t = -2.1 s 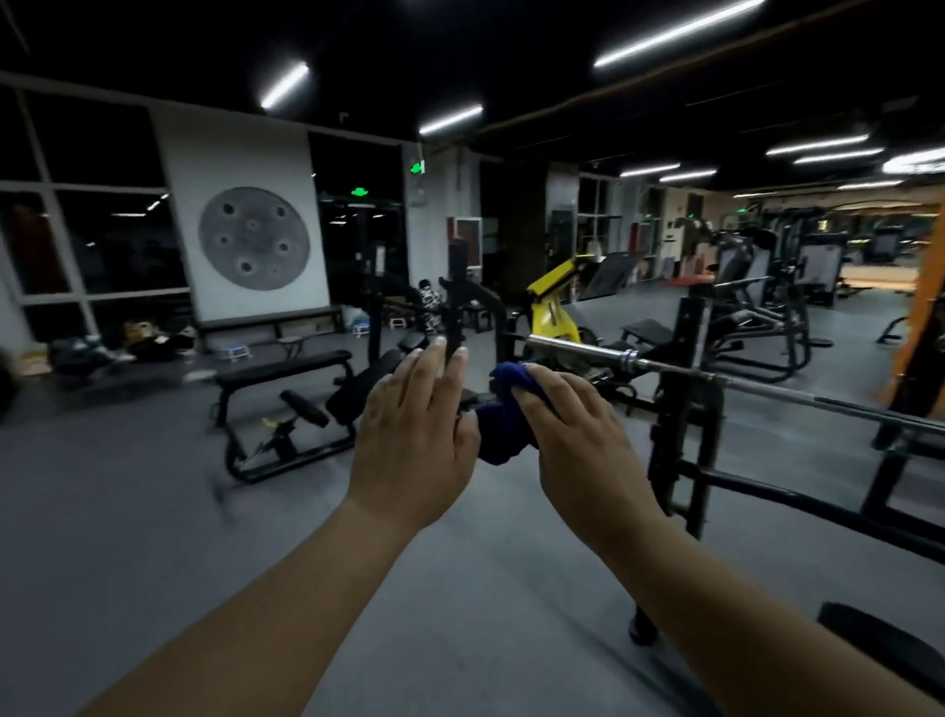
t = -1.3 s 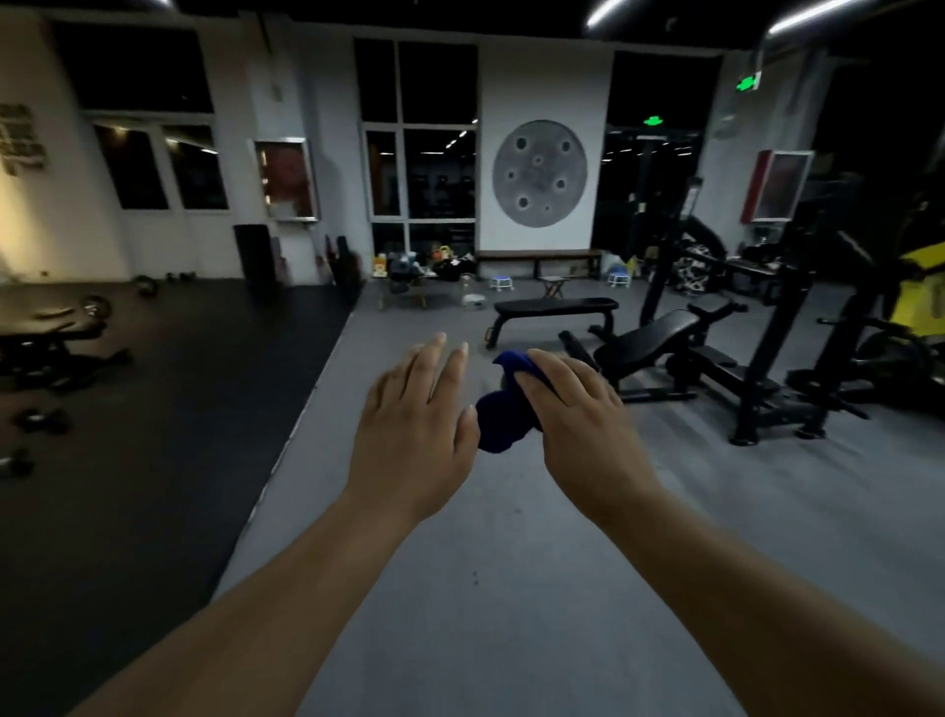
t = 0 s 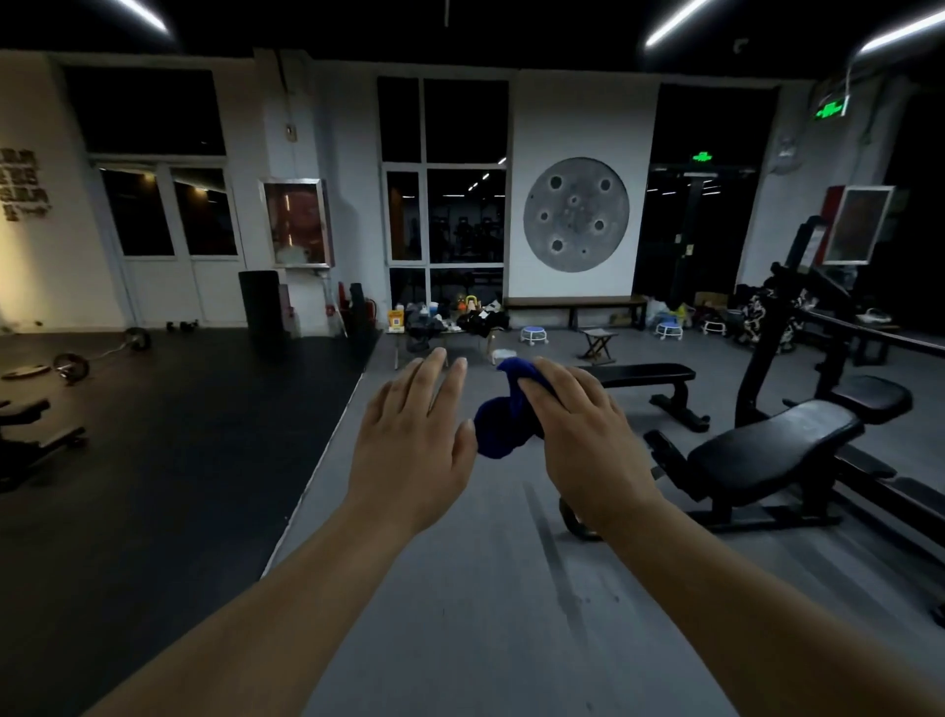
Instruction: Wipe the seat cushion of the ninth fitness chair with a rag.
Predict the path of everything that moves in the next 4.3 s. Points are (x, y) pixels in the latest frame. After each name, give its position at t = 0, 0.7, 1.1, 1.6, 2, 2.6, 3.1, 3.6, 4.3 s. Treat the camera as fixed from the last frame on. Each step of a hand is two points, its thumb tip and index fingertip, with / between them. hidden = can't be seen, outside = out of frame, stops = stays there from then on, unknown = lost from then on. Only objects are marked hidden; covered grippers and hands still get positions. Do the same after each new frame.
blue rag: (511, 409) (496, 319) (511, 294) (542, 280) (570, 281) (636, 291) (676, 293) (740, 309) (826, 346)
left hand: (464, 418)/(453, 361) (471, 318)/(468, 300) (491, 289)/(492, 276) (525, 279)/(528, 270) (556, 279)/(561, 272) (620, 285)/(631, 278) (662, 286)/(674, 279) (723, 299)/(737, 293) (808, 331)/(821, 325)
right hand: (547, 432)/(527, 375) (512, 331)/(505, 307) (523, 307)/(517, 285) (549, 291)/(546, 273) (574, 288)/(575, 275) (638, 296)/(642, 285) (675, 296)/(682, 288) (738, 313)/(746, 305) (822, 351)/(833, 344)

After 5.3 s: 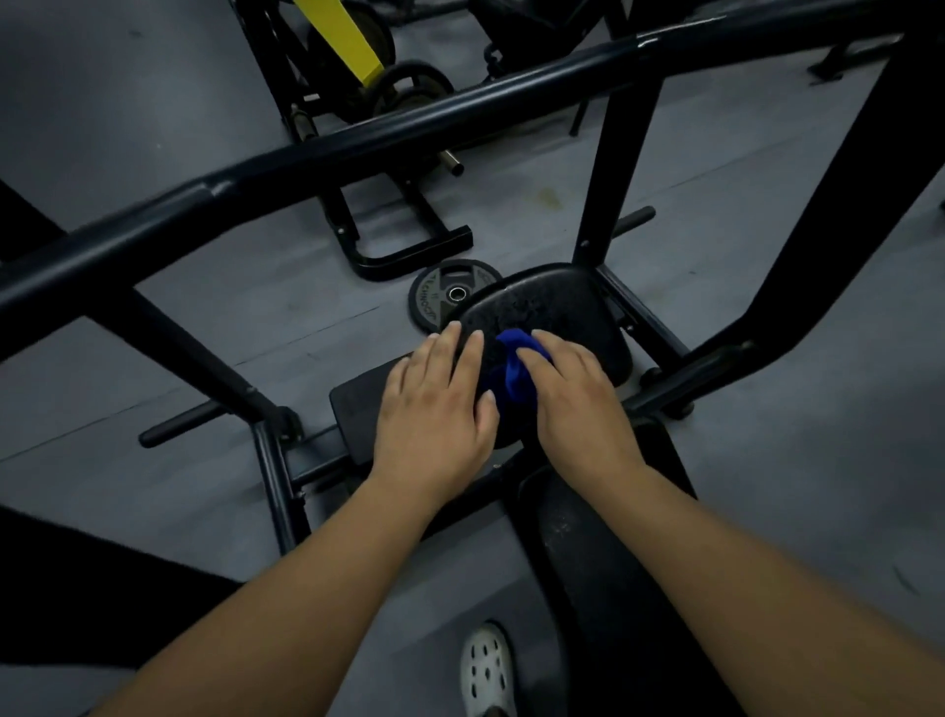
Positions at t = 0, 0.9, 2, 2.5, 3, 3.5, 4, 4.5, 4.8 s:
blue rag: (517, 367) (555, 334) (554, 324) (561, 356) (549, 393) (600, 496) (653, 465) (610, 548) (597, 575)
left hand: (488, 388)/(472, 325) (493, 345)/(496, 297) (474, 353)/(481, 314) (496, 365)/(517, 332) (516, 371)/(536, 339) (578, 467)/(604, 443) (574, 476)/(599, 448) (603, 490)/(627, 456) (610, 520)/(648, 465)
right hand: (544, 397)/(530, 348) (557, 356)/(568, 317) (552, 329)/(554, 305) (533, 366)/(547, 340) (560, 422)/(552, 387) (601, 509)/(610, 482) (645, 469)/(663, 459) (599, 568)/(614, 536) (594, 592)/(599, 543)

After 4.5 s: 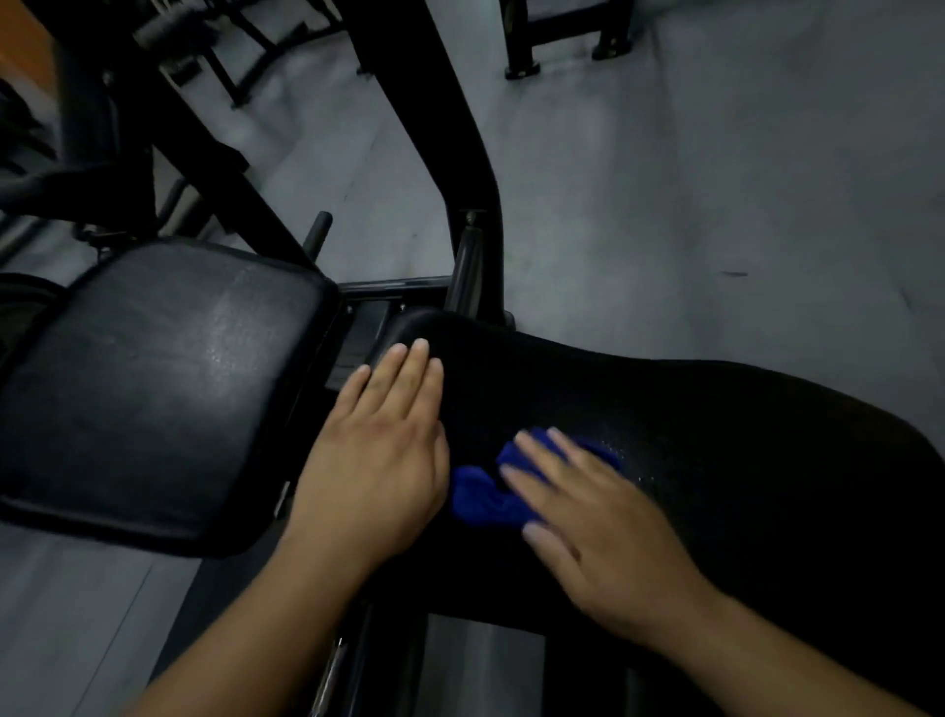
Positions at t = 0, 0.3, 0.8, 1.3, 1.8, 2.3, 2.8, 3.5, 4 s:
blue rag: (514, 479) (527, 528) (447, 358) (435, 514) (578, 622) (637, 434) (620, 364) (721, 711) (685, 449)
left hand: (432, 429)/(425, 370) (458, 449)/(445, 350) (387, 427)/(355, 362) (388, 460)/(366, 378) (450, 467)/(452, 398) (521, 456)/(517, 399) (540, 443)/(519, 387) (536, 446)/(516, 391) (559, 451)/(533, 405)
right hand: (525, 517)/(507, 463) (540, 552)/(492, 489) (422, 360)/(413, 329) (407, 538)/(361, 488) (598, 641)/(527, 547) (649, 452)/(641, 408) (628, 360)/(634, 355) outside/(657, 643) (714, 448)/(699, 422)

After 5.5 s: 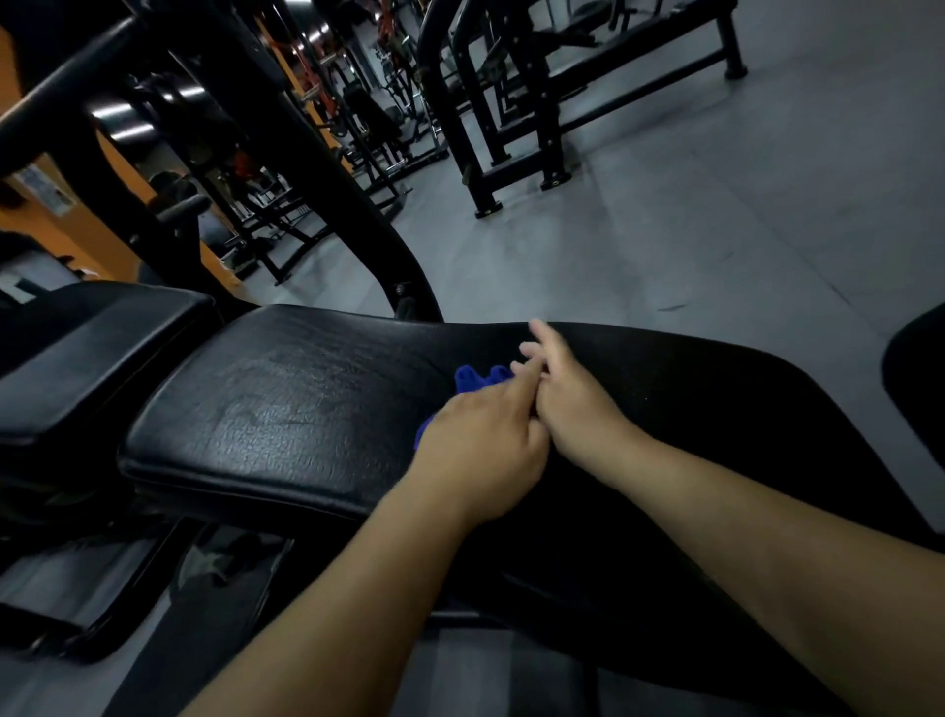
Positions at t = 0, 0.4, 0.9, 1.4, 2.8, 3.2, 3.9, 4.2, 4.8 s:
blue rag: (472, 389) (511, 420) (509, 422) (543, 407) (617, 361) (624, 350) (753, 476) (802, 442) (743, 420)
left hand: (538, 411)/(545, 365) (555, 475)/(554, 415) (462, 385)/(470, 351) (491, 381)/(494, 342) (578, 403)/(564, 357) (579, 372)/(563, 333) (685, 444)/(667, 391) (696, 447)/(676, 395) (691, 399)/(677, 353)
right hand: (527, 380)/(526, 325) (547, 440)/(533, 376) (475, 417)/(479, 382) (535, 396)/(519, 361) (597, 354)/(595, 333) (604, 347)/(599, 331) (716, 484)/(699, 431) (778, 430)/(774, 393) (738, 406)/(728, 370)

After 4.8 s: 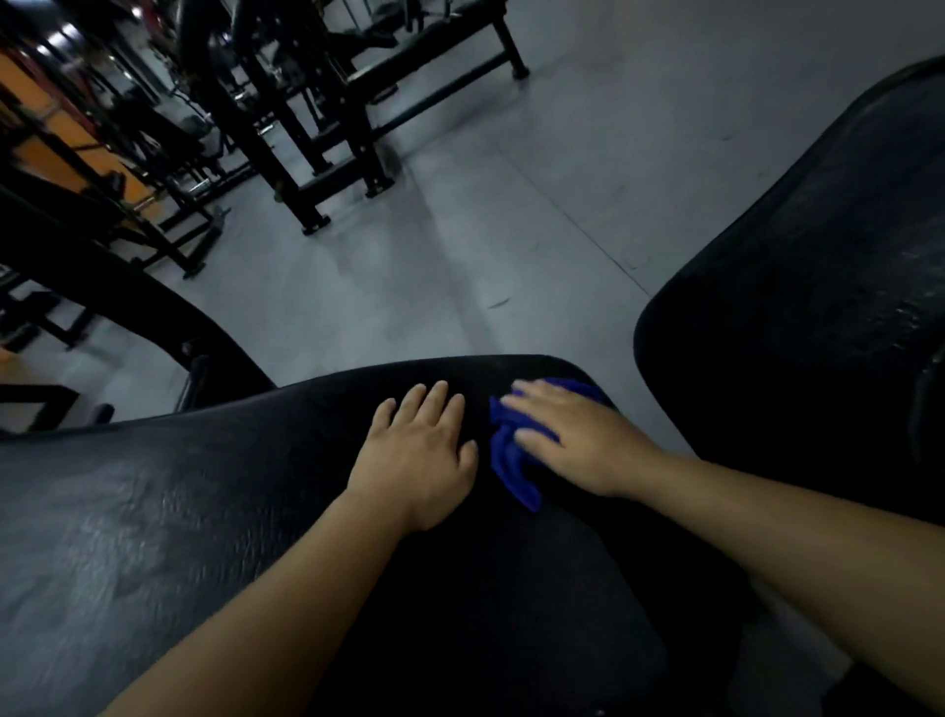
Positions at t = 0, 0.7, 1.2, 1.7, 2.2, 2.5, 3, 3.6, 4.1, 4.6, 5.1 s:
blue rag: (529, 436) (542, 499) (572, 635) (263, 575) (260, 574) (128, 528) (137, 488) outside (74, 491) (587, 282) (725, 339)
left hand: (471, 434)/(457, 384) (469, 431)/(455, 383) (366, 643)/(380, 518) (105, 634)/(127, 520) (132, 573)/(137, 480) (56, 588)/(83, 498) outside outside outside (503, 356)/(466, 290) (673, 417)/(625, 356)
right hand: (520, 425)/(509, 387) (532, 551)/(508, 477) (565, 645)/(511, 572) (212, 607)/(202, 540) (240, 583)/(228, 530) (87, 577)/(82, 489) (134, 474)/(117, 435) outside (47, 479)/(9, 475) (585, 289)/(537, 302) (707, 341)/(668, 331)

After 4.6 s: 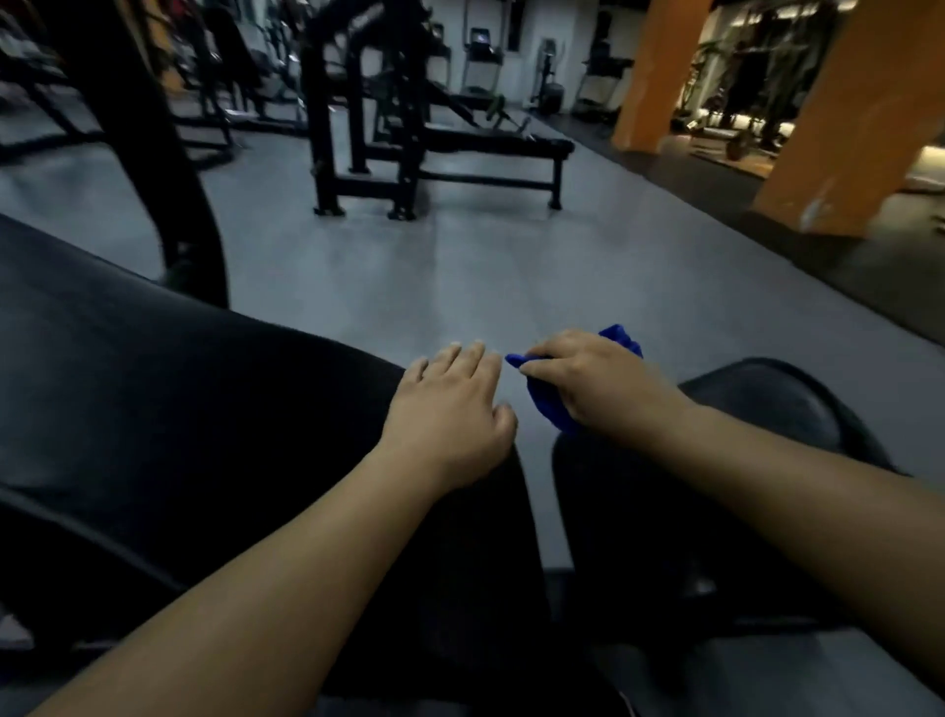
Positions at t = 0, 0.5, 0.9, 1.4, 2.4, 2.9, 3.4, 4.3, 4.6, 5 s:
blue rag: (569, 378) (623, 462) (604, 422) (608, 500) (594, 507) (674, 416) (726, 464) (678, 424) (737, 459) (733, 434)
left hand: (505, 393)/(497, 342) (570, 498)/(556, 444) (555, 502)/(542, 449) (551, 511)/(529, 459) (535, 513)/(529, 473) (623, 514)/(620, 454) (676, 502)/(663, 462) (669, 495)/(628, 445) (687, 502)/(686, 449) (686, 502)/(677, 454)
right hand: (565, 382)/(532, 374) (612, 458)/(590, 441) (552, 456)/(564, 441) (573, 546)/(569, 526) (571, 555)/(568, 541) (644, 431)/(659, 424) (723, 510)/(718, 468) (658, 457)/(662, 432) (712, 495)/(714, 462) (717, 462)/(715, 437)

